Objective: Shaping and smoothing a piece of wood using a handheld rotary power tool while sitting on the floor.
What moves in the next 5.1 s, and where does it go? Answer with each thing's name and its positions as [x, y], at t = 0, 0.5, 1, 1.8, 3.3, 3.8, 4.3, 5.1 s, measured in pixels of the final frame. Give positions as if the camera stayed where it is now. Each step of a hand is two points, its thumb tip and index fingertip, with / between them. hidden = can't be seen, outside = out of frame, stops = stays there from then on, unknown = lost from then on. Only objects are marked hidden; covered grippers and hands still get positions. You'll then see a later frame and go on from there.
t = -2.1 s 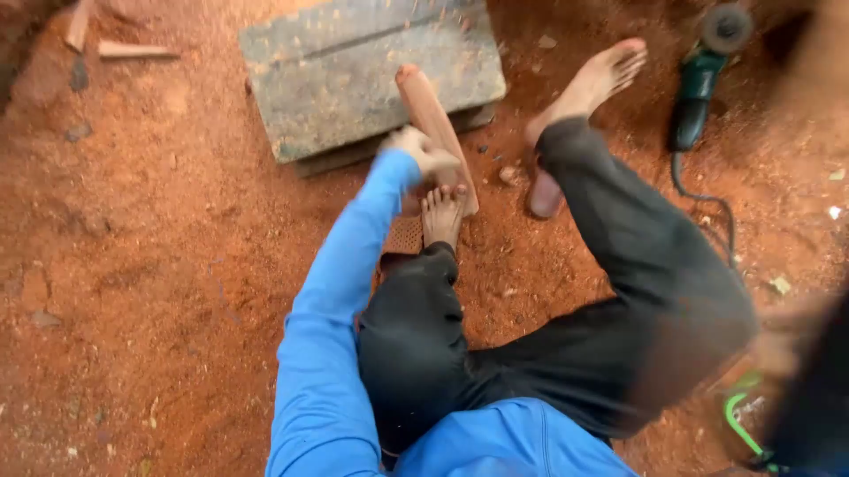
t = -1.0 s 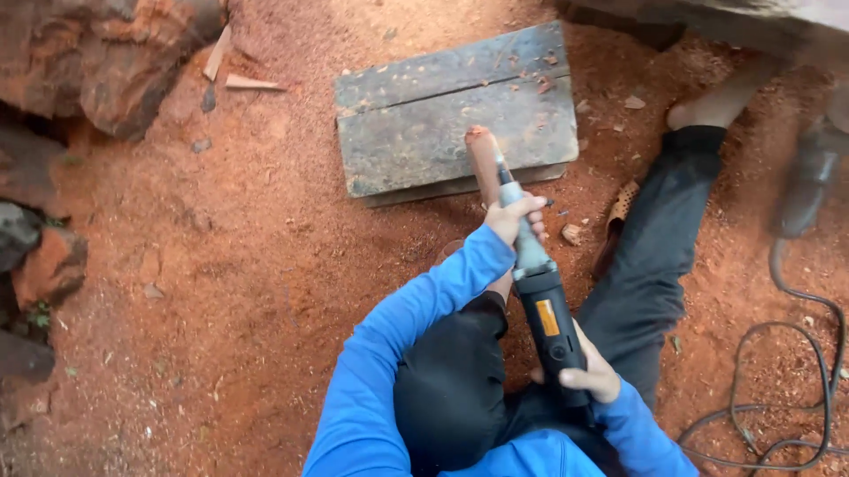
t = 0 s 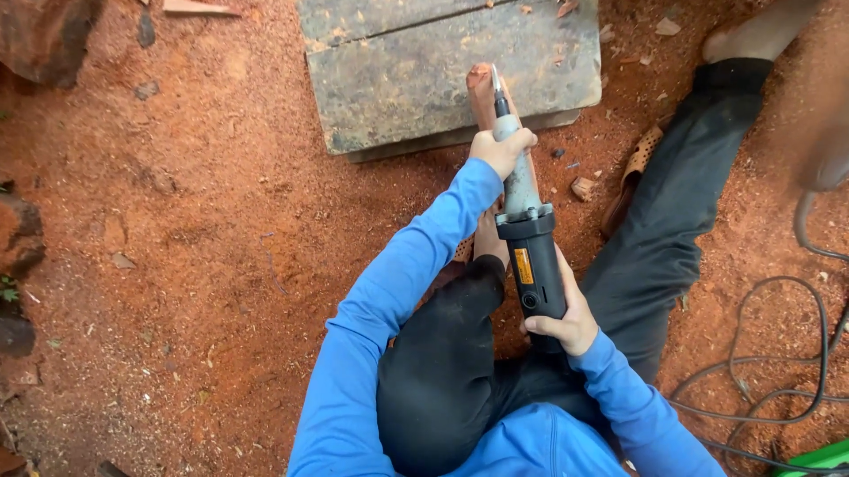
black and gray rotary die grinder: [525, 223] [524, 221] [525, 220] [521, 220] [522, 209] [512, 224] [508, 230] [505, 228]
left hand: [535, 137]/[525, 145] [533, 138]/[523, 149] [533, 136]/[523, 148] [530, 134]/[522, 144] [524, 126]/[514, 136] [529, 146]/[508, 146] [519, 149]/[505, 155] [515, 150]/[504, 160]
right hand: [525, 323]/[555, 237] [527, 321]/[557, 241] [523, 323]/[555, 239] [524, 323]/[554, 238] [524, 320]/[556, 230] [494, 315]/[509, 282] [493, 316]/[509, 277] [495, 312]/[511, 270]

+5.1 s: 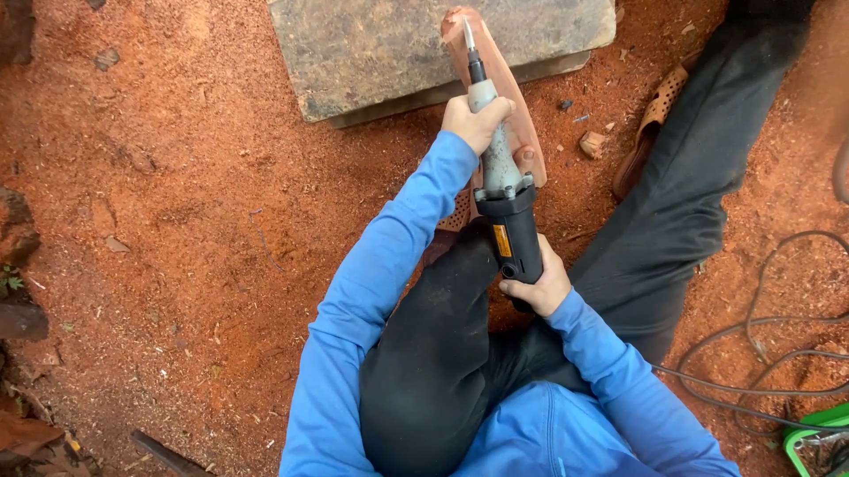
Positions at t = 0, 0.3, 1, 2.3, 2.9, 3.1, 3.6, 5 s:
black and gray rotary die grinder: [504, 196] [503, 194] [502, 196] [498, 195] [494, 194] [499, 202] [519, 204] [531, 190]
left hand: [513, 105]/[502, 116] [504, 104]/[500, 111] [500, 107]/[494, 112] [503, 105]/[506, 106] [491, 107]/[493, 111] [508, 110]/[495, 121] [528, 112]/[498, 116] [524, 91]/[519, 98]
right hand: [494, 286]/[512, 240] [507, 286]/[514, 233] [508, 286]/[515, 233] [495, 282]/[513, 230] [496, 282]/[512, 232] [497, 295]/[512, 245] [538, 312]/[540, 286] [549, 305]/[541, 241]

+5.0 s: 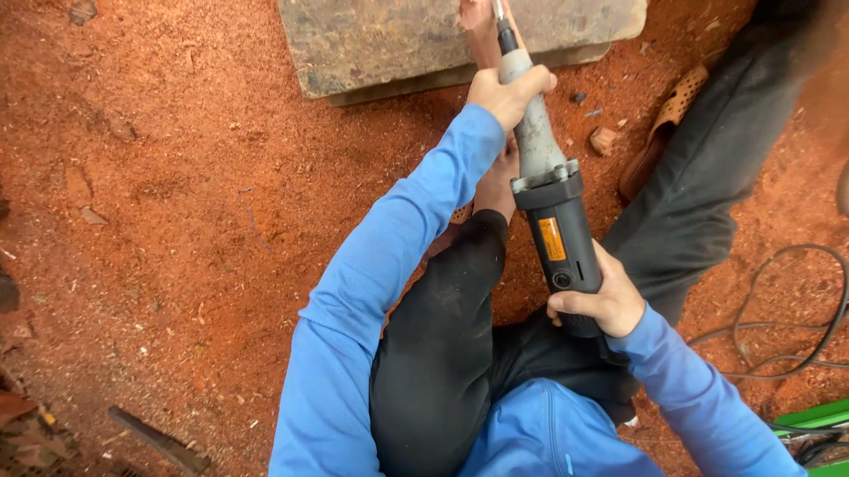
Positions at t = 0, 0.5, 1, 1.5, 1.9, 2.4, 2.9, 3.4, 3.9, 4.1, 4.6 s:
black and gray rotary die grinder: [547, 186] [540, 180] [538, 176] [525, 186] [521, 179] [523, 184] [523, 184] [522, 182] [523, 182] [524, 183] [519, 177]
left hand: [545, 80]/[538, 88] [548, 77]/[531, 84] [540, 75]/[527, 84] [540, 106]/[521, 114] [542, 106]/[518, 104] [538, 107]/[521, 110] [536, 109]/[519, 112] [535, 109]/[523, 115] [538, 109]/[521, 115] [539, 108]/[521, 113] [528, 106]/[517, 112]
right hand: [560, 305]/[553, 239] [540, 292]/[549, 257] [538, 288]/[547, 253] [508, 267]/[541, 218] [497, 259]/[530, 215] [505, 255]/[536, 213] [510, 253]/[539, 210] [511, 251]/[540, 208] [511, 251]/[540, 208] stops

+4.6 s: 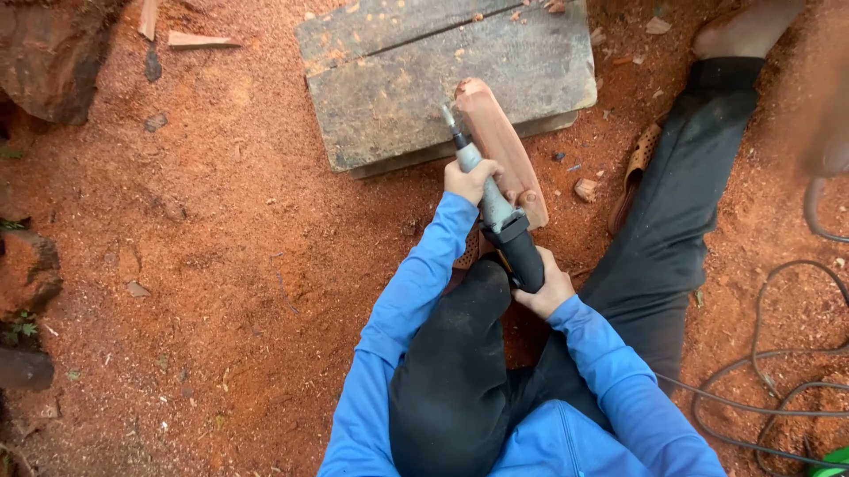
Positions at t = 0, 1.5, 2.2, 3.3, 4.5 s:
black and gray rotary die grinder: [503, 224] [511, 223] [508, 221] [512, 234] [565, 233]
left hand: [503, 165]/[494, 170] [512, 156]/[500, 161] [507, 154]/[495, 156] [524, 172]/[508, 168] [519, 166]/[491, 149]
right hand: [510, 288]/[529, 245] [505, 300]/[526, 259] [502, 296]/[523, 254] [498, 305]/[518, 268] [538, 334]/[553, 293]

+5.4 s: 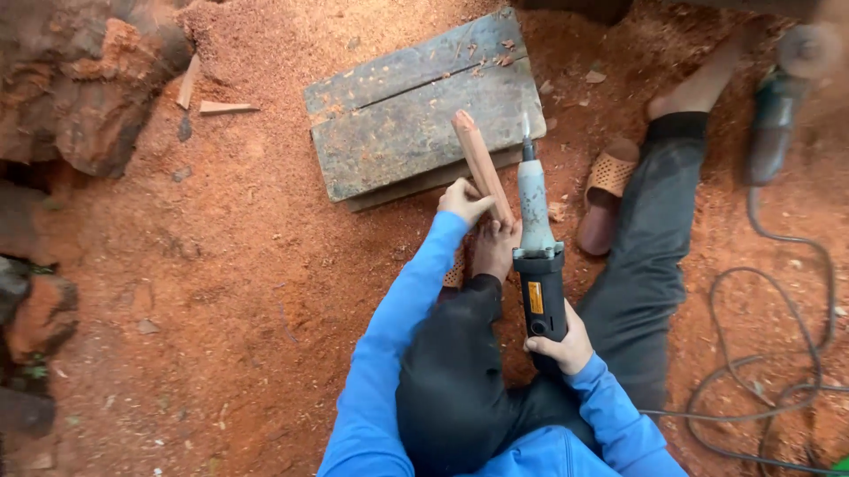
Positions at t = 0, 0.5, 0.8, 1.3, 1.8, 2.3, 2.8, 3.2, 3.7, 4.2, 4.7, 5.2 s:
black and gray rotary die grinder: [537, 254] [508, 256] [510, 250] [508, 248] [507, 250] [506, 249] [505, 250] [503, 249] [503, 248] [503, 249] [526, 247] [526, 238]
left hand: [492, 202]/[475, 195] [518, 186]/[494, 195] [510, 184]/[496, 193] [505, 184]/[499, 192] [505, 183]/[498, 191] [506, 185]/[497, 191] [505, 185]/[502, 193] [502, 185]/[501, 192] [503, 183]/[498, 189] [500, 183]/[497, 192] [529, 190]/[492, 196] [513, 178]/[483, 187]
right hand: [523, 342]/[536, 314] [503, 342]/[513, 307] [513, 333]/[522, 304] [505, 328]/[519, 294] [504, 326]/[518, 290] [503, 324]/[519, 288] [502, 323]/[518, 286] [501, 321]/[519, 284] [502, 316]/[520, 279] [505, 317]/[521, 279] [546, 332]/[549, 308] [561, 321]/[557, 295]

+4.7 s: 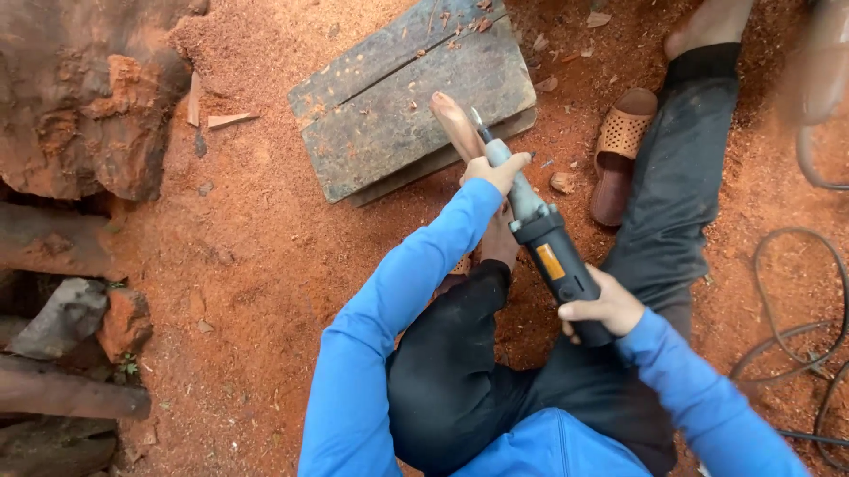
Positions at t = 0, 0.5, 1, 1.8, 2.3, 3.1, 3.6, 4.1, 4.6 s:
black and gray rotary die grinder: [536, 223] [538, 212] [534, 215] [532, 209] [531, 207] [520, 225] [527, 234] stops
left hand: [535, 160]/[503, 168] [521, 146]/[497, 157] [522, 148]/[499, 155] [516, 144]/[496, 153] [515, 141]/[499, 145] [508, 157]/[489, 161] [522, 170]/[498, 172] [516, 170]/[503, 171] [513, 173]/[503, 174]
right hand: [558, 315]/[563, 288] [570, 304]/[570, 274] [559, 303]/[563, 270] [561, 297]/[561, 262] [553, 292]/[563, 247] [542, 311]/[554, 260] [545, 324]/[551, 291] [535, 316]/[549, 277] [527, 315]/[544, 277]

